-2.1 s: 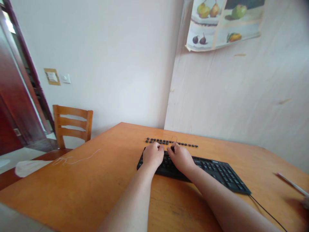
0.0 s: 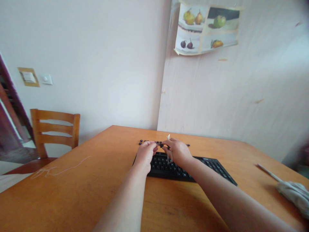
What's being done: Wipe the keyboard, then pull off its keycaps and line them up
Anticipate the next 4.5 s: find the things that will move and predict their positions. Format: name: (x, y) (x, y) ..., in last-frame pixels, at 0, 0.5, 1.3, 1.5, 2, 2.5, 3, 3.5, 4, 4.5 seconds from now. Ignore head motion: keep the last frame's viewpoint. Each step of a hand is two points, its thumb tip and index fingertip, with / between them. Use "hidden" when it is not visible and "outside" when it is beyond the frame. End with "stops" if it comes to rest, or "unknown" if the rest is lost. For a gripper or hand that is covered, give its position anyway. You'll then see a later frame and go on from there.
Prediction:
wire keycap puller with black handle: (169, 148) (169, 145) (167, 145) (167, 145) (172, 142) (175, 139) (172, 148) (170, 150) (177, 144) (174, 143)
black keycap: hidden hidden hidden hidden hidden hidden hidden hidden (172, 157) (166, 149)
left hand: (157, 144)/(156, 144) (153, 143)/(153, 144) (154, 143)/(153, 144) (154, 143)/(153, 144) (153, 143)/(153, 144) (154, 143)/(154, 144) (155, 143)/(155, 145) (158, 146)/(158, 147) (159, 147)/(159, 149) (168, 148)/(165, 148)
right hand: (164, 148)/(162, 145) (168, 145)/(168, 146) (165, 146)/(165, 145) (165, 145)/(166, 144) (171, 143)/(169, 142) (169, 140)/(171, 146) (167, 149)/(170, 154) (167, 152)/(169, 157) (171, 147)/(173, 155) (166, 144)/(167, 148)

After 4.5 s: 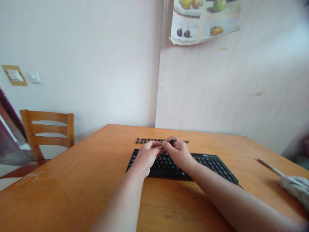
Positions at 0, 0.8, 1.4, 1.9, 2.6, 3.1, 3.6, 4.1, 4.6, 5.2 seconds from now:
wire keycap puller with black handle: (172, 141) (170, 149) (170, 140) (171, 138) (171, 140) stops
black keycap: (163, 148) (161, 146) (168, 140) (167, 140) (167, 141) stops
left hand: (165, 146)/(162, 146) (162, 147)/(160, 143) (154, 144)/(153, 144) (154, 143)/(153, 144) stops
right hand: (163, 142)/(164, 146) (164, 149)/(161, 147) (170, 141)/(169, 140) (168, 138)/(169, 139) (170, 141)/(167, 141) (171, 143)/(169, 143) (172, 142)/(171, 143) (170, 143)/(171, 145) stops

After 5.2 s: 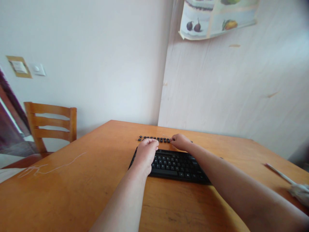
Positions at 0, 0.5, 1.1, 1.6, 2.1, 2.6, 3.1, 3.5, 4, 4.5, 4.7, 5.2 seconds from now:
wire keycap puller with black handle: (173, 140) (182, 131) (182, 143) (176, 147) (178, 143) (182, 139) (179, 139) (179, 137) (174, 144) (182, 134) (179, 137) (175, 139)
black keycap: hidden hidden hidden hidden hidden (178, 151) (169, 145) (167, 145) (168, 145) (176, 138) (175, 139) (173, 141)
left hand: (159, 143)/(158, 144) (158, 143)/(158, 143) (159, 142)/(159, 144) (159, 143)/(159, 145) (162, 146)/(162, 146) (163, 145)/(163, 147) (168, 147)/(167, 145) (166, 147)/(165, 143) (166, 147)/(165, 143) (161, 144)/(159, 142) (161, 143)/(159, 142) (161, 144)/(160, 144)
right hand: (171, 142)/(173, 145) (177, 130)/(175, 135) (175, 149)/(176, 149) (171, 154)/(173, 155) (172, 148)/(176, 151) (176, 143)/(178, 145) (170, 139)/(168, 142) (174, 138)/(170, 139) (169, 148)/(169, 147) (177, 140)/(177, 140) (178, 141)/(177, 141) (174, 143)/(174, 143)

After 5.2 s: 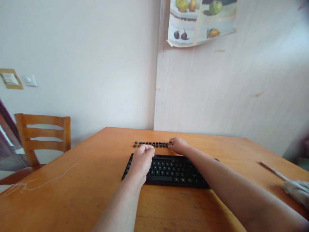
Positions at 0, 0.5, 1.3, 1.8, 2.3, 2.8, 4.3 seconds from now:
wire keycap puller with black handle: (171, 143) (171, 143) (175, 134) (180, 143) (177, 152) (178, 149) (178, 148)
left hand: (155, 150)/(155, 150) (156, 150)/(156, 151) (157, 151)/(156, 151) (157, 150)/(157, 151) (159, 152)/(159, 153) (159, 153)/(159, 154) (165, 154)/(163, 149)
right hand: (170, 147)/(170, 147) (170, 145)/(169, 146) (172, 136)/(172, 140) (174, 146)/(174, 148) (171, 158)/(172, 160) (171, 152)/(174, 157) (169, 147)/(167, 148)

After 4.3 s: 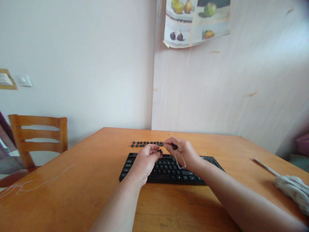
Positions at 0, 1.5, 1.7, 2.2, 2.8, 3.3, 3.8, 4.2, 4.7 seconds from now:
wire keycap puller with black handle: (174, 147) (173, 143) (173, 143) (173, 144) (181, 135) (181, 147) (178, 149) (179, 149) (185, 144)
black keycap: (160, 151) (169, 144) stops
left hand: (162, 153)/(160, 149) (151, 147)/(151, 147) (152, 147)/(151, 147) (153, 147)/(152, 148) (153, 148)/(153, 149) (155, 148)/(155, 151) (155, 148)/(155, 151) (157, 150)/(156, 151) (157, 151)/(157, 153)
right hand: (166, 146)/(164, 147) (171, 146)/(170, 145) (171, 146)/(170, 145) (172, 146)/(170, 146) (176, 137)/(176, 140) (174, 149)/(176, 154) (173, 152)/(177, 158) (173, 152)/(177, 157) (178, 147)/(179, 152)

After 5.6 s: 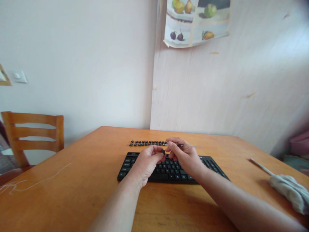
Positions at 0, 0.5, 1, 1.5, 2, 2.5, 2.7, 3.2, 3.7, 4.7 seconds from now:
wire keycap puller with black handle: (178, 145) (179, 148) (174, 154) (177, 146) (176, 139) (174, 141) (174, 140) (172, 142) (172, 141) (174, 140)
black keycap: (163, 152) (160, 150) (161, 151) (167, 145) (172, 143) (171, 145) stops
left hand: (165, 154)/(164, 151) (161, 152)/(161, 149) (162, 153)/(162, 150) (159, 150)/(157, 148) (153, 147)/(151, 147) (154, 148)/(153, 148) stops
right hand: (169, 144)/(167, 143) (171, 145)/(168, 144) (166, 154)/(165, 149) (169, 147)/(169, 146) (175, 144)/(175, 144) (174, 144)/(173, 144) (173, 144)/(171, 144) (172, 145)/(171, 144) (172, 144)/(171, 144) (173, 143)/(172, 142)

